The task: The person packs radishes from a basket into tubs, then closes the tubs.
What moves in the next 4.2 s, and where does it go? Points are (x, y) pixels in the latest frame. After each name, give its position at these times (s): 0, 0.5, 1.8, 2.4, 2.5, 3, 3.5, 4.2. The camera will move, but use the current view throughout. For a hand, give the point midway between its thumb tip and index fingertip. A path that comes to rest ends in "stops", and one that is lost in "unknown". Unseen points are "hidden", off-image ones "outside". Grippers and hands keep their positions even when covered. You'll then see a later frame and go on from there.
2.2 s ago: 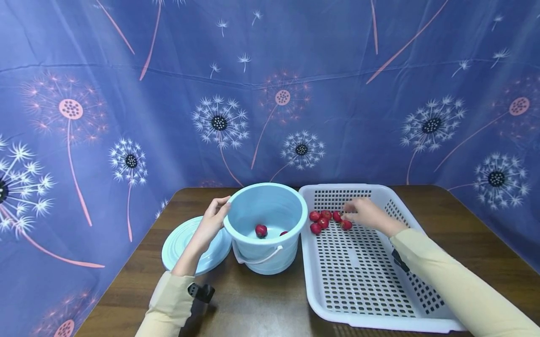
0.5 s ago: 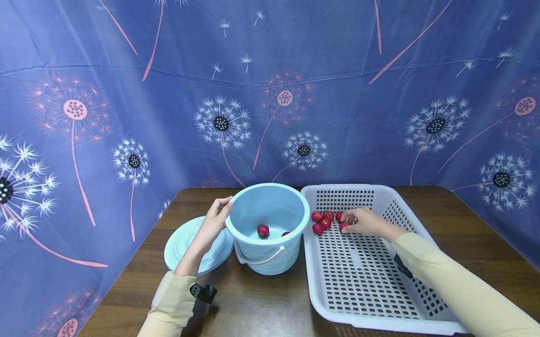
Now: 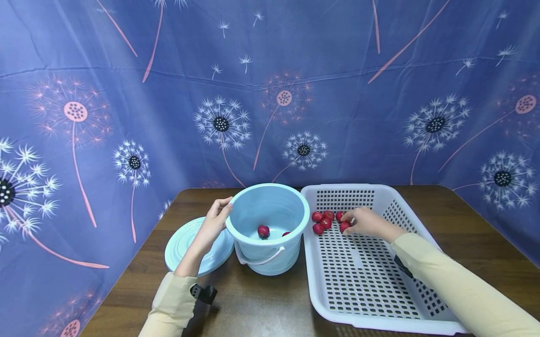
red radish: (345, 227) (345, 227) (345, 223) (338, 207) (337, 204) (328, 190) (312, 181) (284, 181)
right hand: (349, 230) (350, 232) (351, 227) (344, 210) (343, 207) (333, 193) (318, 184) (290, 183)

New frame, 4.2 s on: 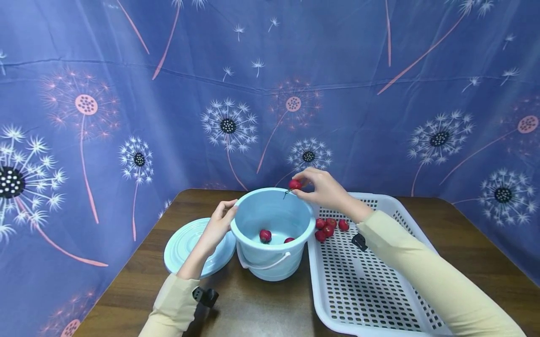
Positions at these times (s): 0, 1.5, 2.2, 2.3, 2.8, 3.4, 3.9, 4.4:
red radish: (294, 185) (260, 207) (259, 213) (260, 214) (260, 216) (260, 241) stops
right hand: (298, 188) (262, 211) (262, 216) stops

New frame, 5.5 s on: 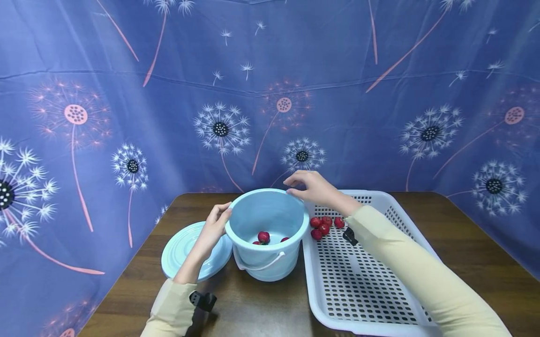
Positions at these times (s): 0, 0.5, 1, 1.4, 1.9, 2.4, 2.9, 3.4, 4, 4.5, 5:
right hand: (291, 189) (317, 188) (334, 194) (342, 201) (342, 211) (346, 219) (346, 224) (345, 228) (345, 228) (345, 226) (345, 222)

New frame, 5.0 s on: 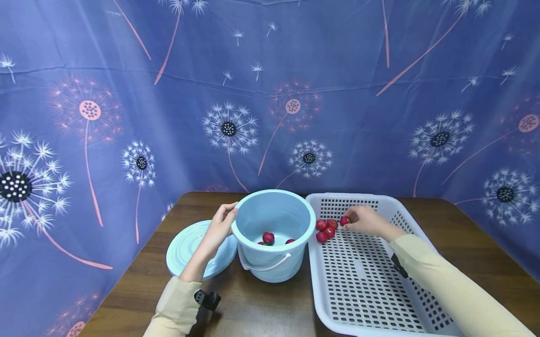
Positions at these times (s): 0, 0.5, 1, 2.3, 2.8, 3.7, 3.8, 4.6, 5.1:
red radish: (345, 220) (343, 211) (340, 199) (315, 189) (299, 190) (269, 199) (268, 201) (262, 211) (255, 239)
right hand: (351, 225) (349, 216) (347, 203) (319, 191) (303, 192) (273, 203) (271, 205) (264, 214) (266, 218)

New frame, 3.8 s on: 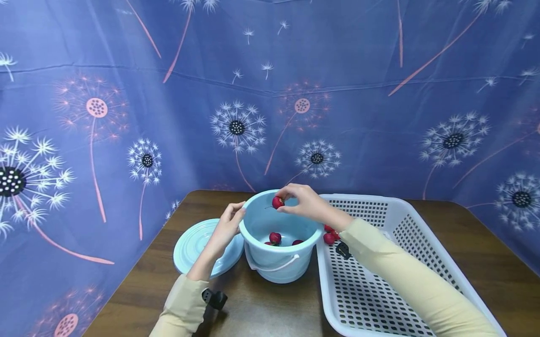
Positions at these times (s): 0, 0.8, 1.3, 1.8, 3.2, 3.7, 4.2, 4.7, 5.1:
red radish: (278, 202) (270, 212) (263, 241) hidden hidden hidden hidden hidden hidden
right hand: (281, 206) (273, 215) (274, 219) (274, 221) (273, 221) (279, 209) (303, 191) (325, 192) (333, 200)

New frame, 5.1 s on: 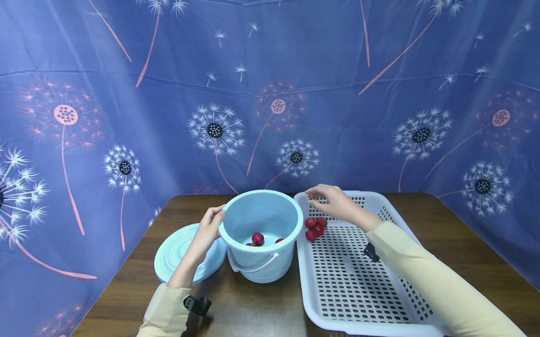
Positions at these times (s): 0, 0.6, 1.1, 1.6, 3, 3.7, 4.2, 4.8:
red radish: (310, 235) (310, 235) (310, 235) (310, 234) (311, 234) (312, 223) (314, 204) (309, 189)
right hand: (312, 199) (316, 208) (312, 223) (313, 234) (315, 239) (317, 226) (320, 208) (313, 191)

